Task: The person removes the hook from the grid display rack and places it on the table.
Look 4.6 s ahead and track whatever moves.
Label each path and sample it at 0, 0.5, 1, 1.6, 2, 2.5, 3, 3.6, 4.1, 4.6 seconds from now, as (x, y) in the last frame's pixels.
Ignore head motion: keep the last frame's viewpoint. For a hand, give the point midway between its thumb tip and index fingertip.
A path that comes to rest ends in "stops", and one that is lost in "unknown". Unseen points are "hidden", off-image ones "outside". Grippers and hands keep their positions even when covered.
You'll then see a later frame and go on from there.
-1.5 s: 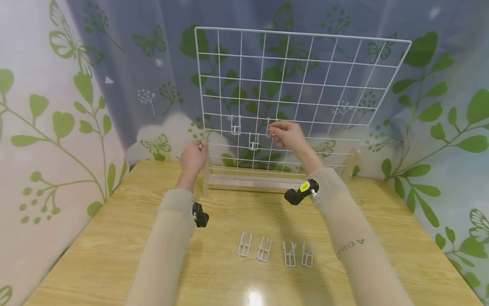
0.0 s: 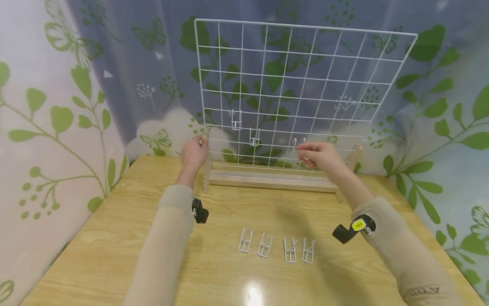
white wire hook: (299, 150) (323, 182) (343, 215) (336, 243) (331, 247) (329, 249) (329, 251) (326, 254) stops
right hand: (296, 150) (319, 181) (337, 212) (332, 237) (326, 241) (323, 240) (324, 240) (331, 219) (330, 184) (316, 160)

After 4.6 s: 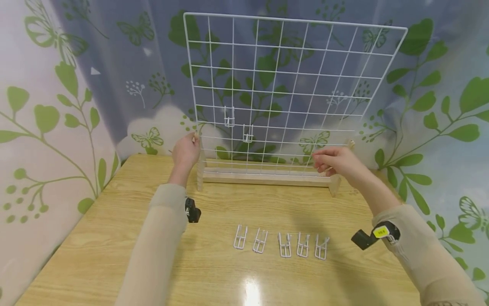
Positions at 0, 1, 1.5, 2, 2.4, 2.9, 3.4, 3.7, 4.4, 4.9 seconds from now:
white wire hook: (248, 135) (248, 135) (248, 135) (247, 135) (247, 136) (247, 132) (247, 146) (250, 163) (276, 195) (313, 206)
right hand: (309, 156) (269, 142) (256, 136) (246, 135) (244, 135) (245, 133) (245, 147) (249, 163) (274, 194) (309, 204)

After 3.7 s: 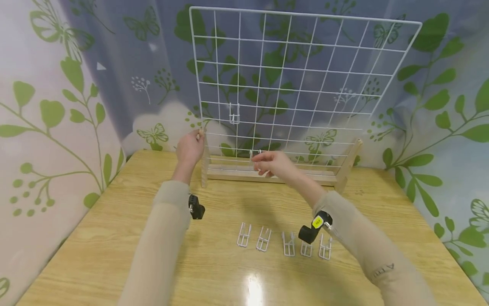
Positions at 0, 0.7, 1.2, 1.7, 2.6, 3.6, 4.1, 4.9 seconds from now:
white wire hook: (255, 161) (280, 193) (318, 206) (343, 230) (343, 251) stops
right hand: (253, 161) (278, 193) (314, 204) (338, 226) (340, 236) (321, 182) (293, 155) (254, 120)

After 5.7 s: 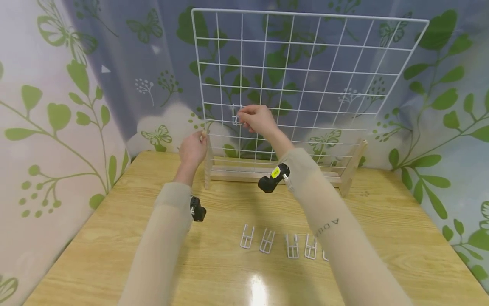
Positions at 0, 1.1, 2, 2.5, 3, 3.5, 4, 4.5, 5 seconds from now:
white wire hook: (238, 117) (237, 112) (232, 177) (224, 202) (220, 225) (219, 235) (220, 235) (220, 241) (220, 241)
right hand: (238, 115) (234, 115) (230, 176) (223, 201) (220, 222) (217, 230) (219, 229) (223, 228) (228, 219)

